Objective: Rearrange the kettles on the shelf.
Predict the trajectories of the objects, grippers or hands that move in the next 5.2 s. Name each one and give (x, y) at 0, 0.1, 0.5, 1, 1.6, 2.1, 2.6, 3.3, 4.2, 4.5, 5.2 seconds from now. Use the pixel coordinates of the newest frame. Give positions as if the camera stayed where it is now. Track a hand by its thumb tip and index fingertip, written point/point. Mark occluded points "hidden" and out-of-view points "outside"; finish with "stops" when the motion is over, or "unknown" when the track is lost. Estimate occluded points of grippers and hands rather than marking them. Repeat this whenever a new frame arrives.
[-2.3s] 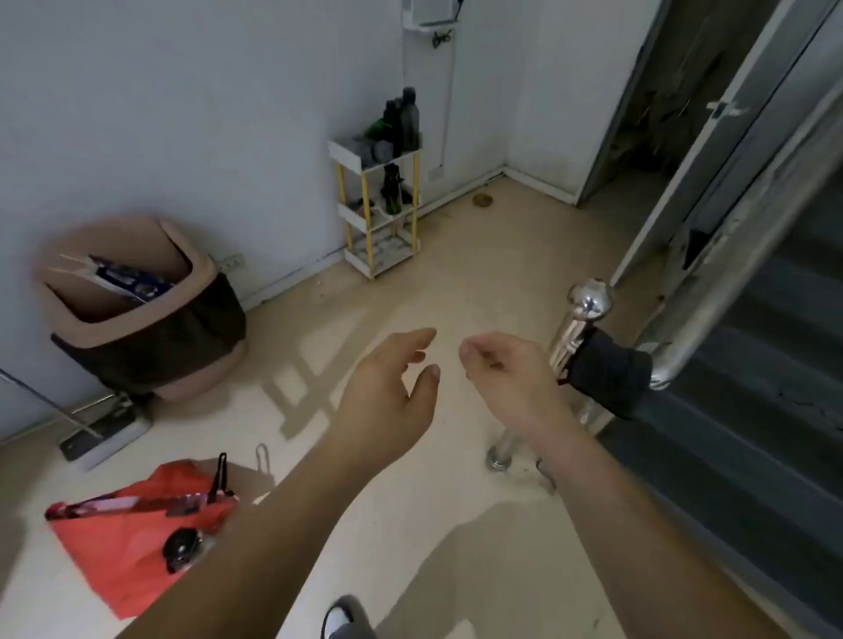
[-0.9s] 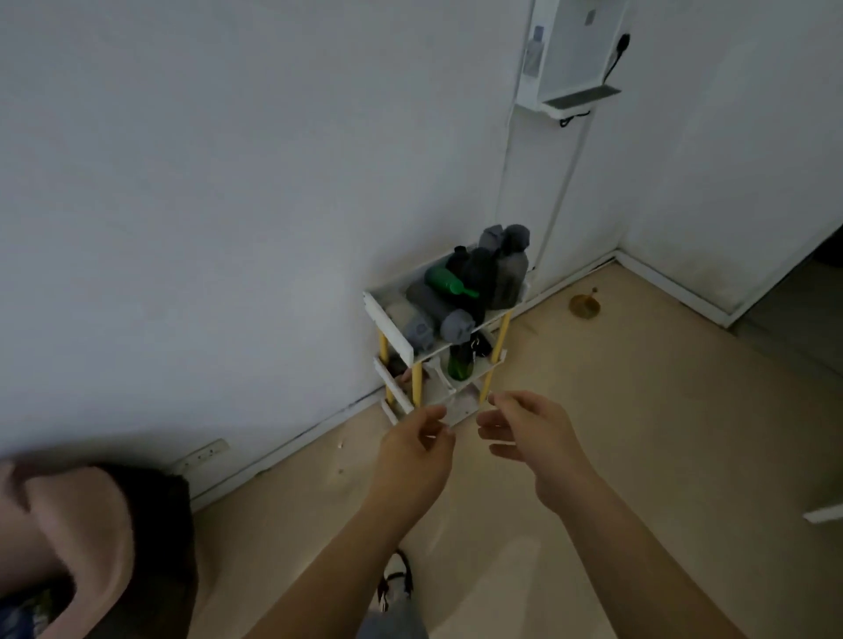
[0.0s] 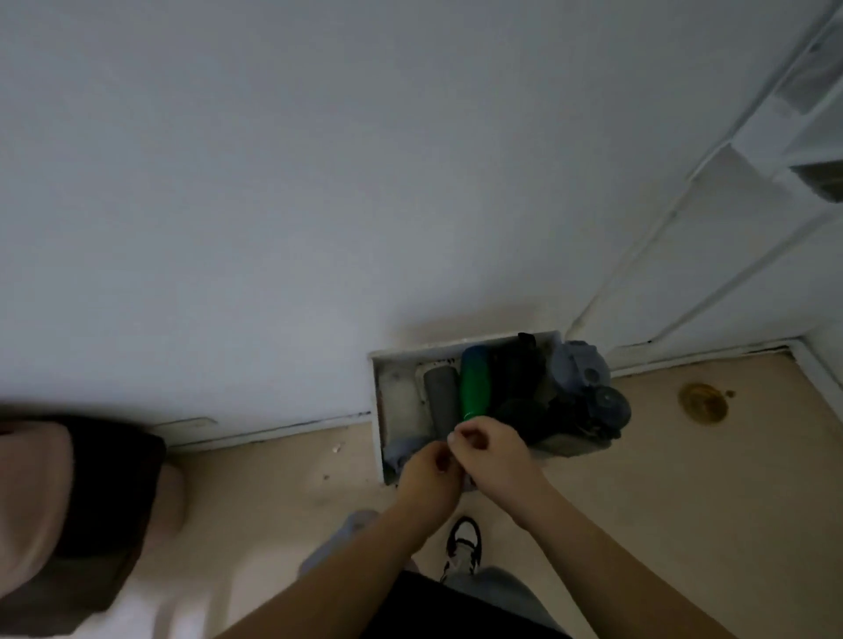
large translucent bottle with dark cap and strap: (584, 424) (584, 424) (584, 424) (584, 424) (589, 414) (599, 420) (664, 406) (464, 318) (475, 340) (461, 334) (391, 314)
clear shaker bottle with grey lid: (403, 415) (403, 415) (403, 415) (403, 415) (403, 415) (403, 415) (403, 415) (405, 418) (401, 401) (399, 398) (393, 405)
left hand: (463, 463)/(467, 463) (447, 457)/(453, 468) (414, 458)/(398, 462) (415, 456)/(391, 450) (544, 419)/(534, 390) (547, 420)/(533, 386) (515, 398)/(504, 381) (408, 464)/(389, 463) (417, 425)/(392, 419) (408, 389)/(390, 395) (416, 385)/(380, 386)
right hand: (453, 434)/(451, 433) (443, 437)/(442, 433) (453, 457)/(450, 479) (489, 459)/(489, 480) (566, 429)/(605, 396) (580, 415)/(605, 405) (659, 366)/(691, 357) (440, 332)/(461, 298) (454, 344)/(476, 318) (445, 335)/(467, 309) (369, 304)/(385, 282)

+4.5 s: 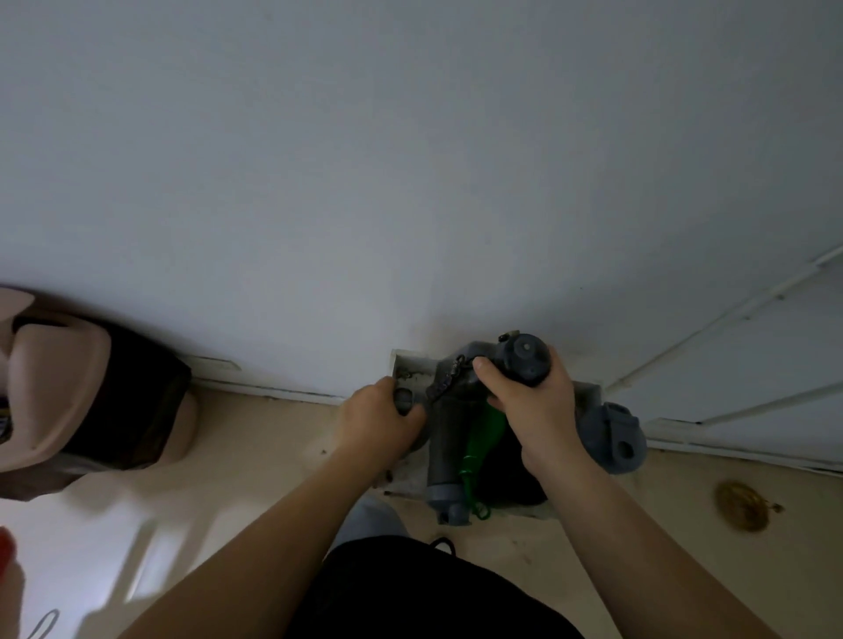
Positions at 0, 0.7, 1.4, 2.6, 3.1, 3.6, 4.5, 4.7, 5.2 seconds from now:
large translucent bottle with dark cap and strap: (493, 364) (423, 320) (421, 323) (414, 349) (411, 353) (418, 357) stops
clear shaker bottle with grey lid: (410, 407) (398, 405) (397, 395) (408, 397) (401, 397) (416, 407) (426, 405) stops
green and blue bottle: (483, 441) (483, 441) (483, 441) (483, 441) (483, 441) (483, 441) (491, 424) (492, 424) (500, 413)
tall black bottle: (514, 476) (514, 476) (514, 476) (514, 476) (514, 476) (514, 476) (524, 474) (530, 472) (539, 456)
left hand: (421, 403)/(401, 403) (430, 402)/(394, 390) (432, 400)/(395, 390) (420, 407)/(402, 391) (422, 408)/(398, 397) (442, 404)/(437, 387) (475, 488)/(457, 483) (491, 486)/(467, 474) (498, 446)/(475, 442)
right hand: (475, 361)/(506, 340) (405, 306)/(428, 287) (411, 303)/(436, 291) (412, 347)/(429, 313) (405, 351)/(415, 332) (506, 378)/(506, 372) (492, 492)/(520, 448) (503, 488)/(529, 449) (514, 468)/(535, 437)

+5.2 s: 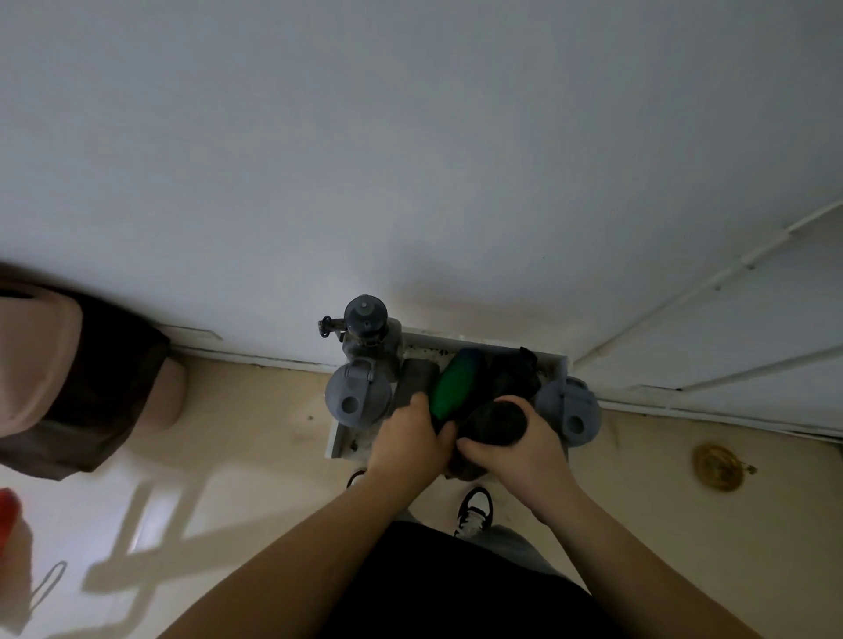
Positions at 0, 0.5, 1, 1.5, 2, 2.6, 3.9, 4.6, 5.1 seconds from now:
green and blue bottle: (454, 387) (447, 324) (419, 343) (433, 343) (422, 372) (414, 395) (455, 376) (468, 338) (468, 346)
tall black bottle: (491, 430) (517, 345) (504, 334) (504, 332) (490, 332) (427, 323) (420, 336) stops
left hand: (451, 420)/(429, 415) (460, 328)/(433, 327) (432, 346)/(405, 338) (434, 380)/(415, 360) (429, 387)/(415, 368) (421, 396)/(411, 376) (461, 381)/(452, 354) (478, 344)/(461, 309) (447, 408)/(442, 390)
right hand: (460, 443)/(485, 412) (480, 360)/(512, 332) (475, 338)/(506, 311) (480, 338)/(514, 308) (464, 340)/(494, 306) (402, 344)/(413, 297) (454, 340)/(460, 309) (498, 344)/(491, 340) (487, 380)/(480, 383)

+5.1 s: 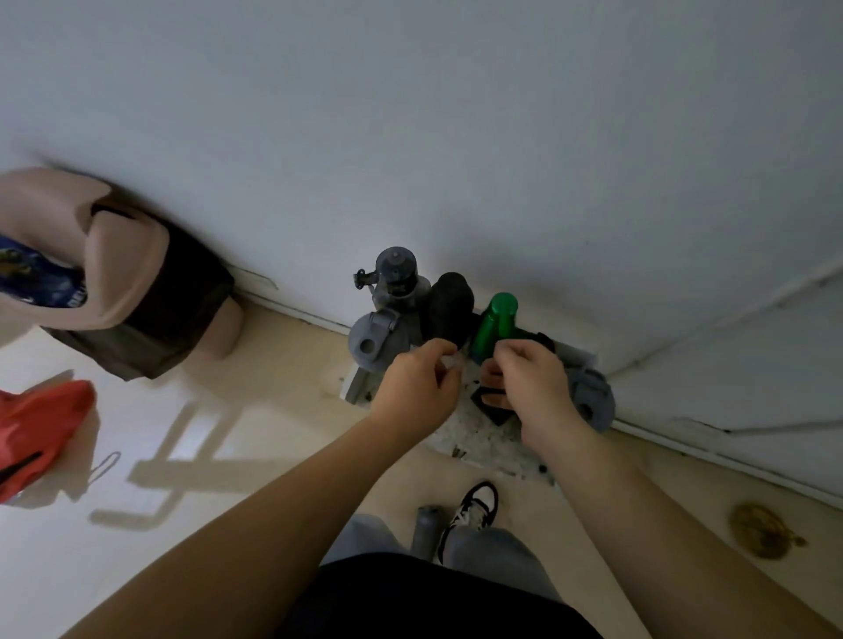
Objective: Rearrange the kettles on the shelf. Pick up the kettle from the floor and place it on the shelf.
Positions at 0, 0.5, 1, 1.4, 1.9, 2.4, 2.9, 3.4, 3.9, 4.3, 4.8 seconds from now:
smoky grey shaker bottle with grey lid: (427, 531) (427, 531) (427, 531) (425, 550) (434, 552) (452, 637) outside (393, 466) (462, 372) (447, 351) (449, 349)
left hand: (455, 364)/(454, 347) (368, 514)/(376, 505) (396, 579)/(395, 564) (428, 544)/(427, 512) (448, 551)/(445, 510) outside/(480, 586) outside/(341, 608) (378, 527)/(390, 438) (464, 403)/(466, 348) (444, 368)/(445, 342) (441, 367)/(448, 341)
right hand: (499, 346)/(491, 345) (421, 506)/(417, 506) (450, 588)/(445, 595) (452, 558)/(448, 562) (463, 559)/(473, 560) (457, 633)/(473, 595) outside/(410, 623) (395, 513)/(414, 472) (450, 362)/(466, 360) (444, 343)/(458, 343) (442, 342)/(457, 345)

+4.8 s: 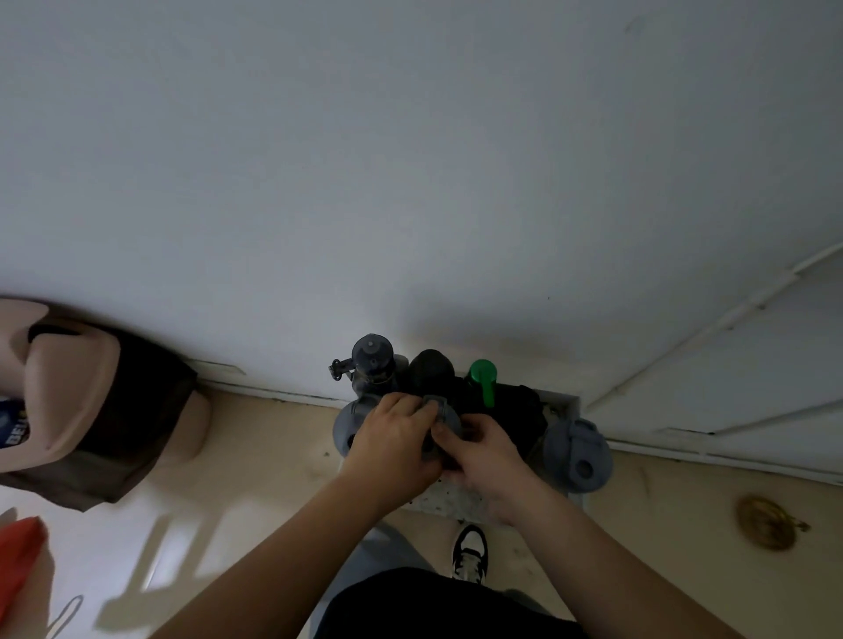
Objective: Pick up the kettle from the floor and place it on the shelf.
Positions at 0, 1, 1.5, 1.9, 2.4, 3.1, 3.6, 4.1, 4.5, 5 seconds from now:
black shaker bottle: (516, 414) (512, 421) (511, 431) (503, 493) (496, 488) (499, 471) (490, 443) stops
clear shaker bottle with grey lid: (574, 456) (561, 455) (561, 456) (563, 450) (525, 388) stops
left hand: (436, 453)/(437, 421) (522, 461)/(505, 437) (531, 444)/(499, 424) (539, 488)/(503, 474) (524, 517)/(506, 481) (517, 498)/(482, 452) (476, 487)/(451, 476) (436, 432)/(431, 439) (428, 431)/(432, 444) (427, 445)/(427, 450)
right hand: (431, 425)/(446, 420) (547, 471)/(563, 416) (549, 472)/(563, 418) (549, 471)/(564, 422) (509, 410)/(526, 364) (501, 453)/(510, 461) (488, 438)/(497, 435) (474, 441)/(487, 432) (476, 445)/(489, 435) (485, 450)/(494, 439)

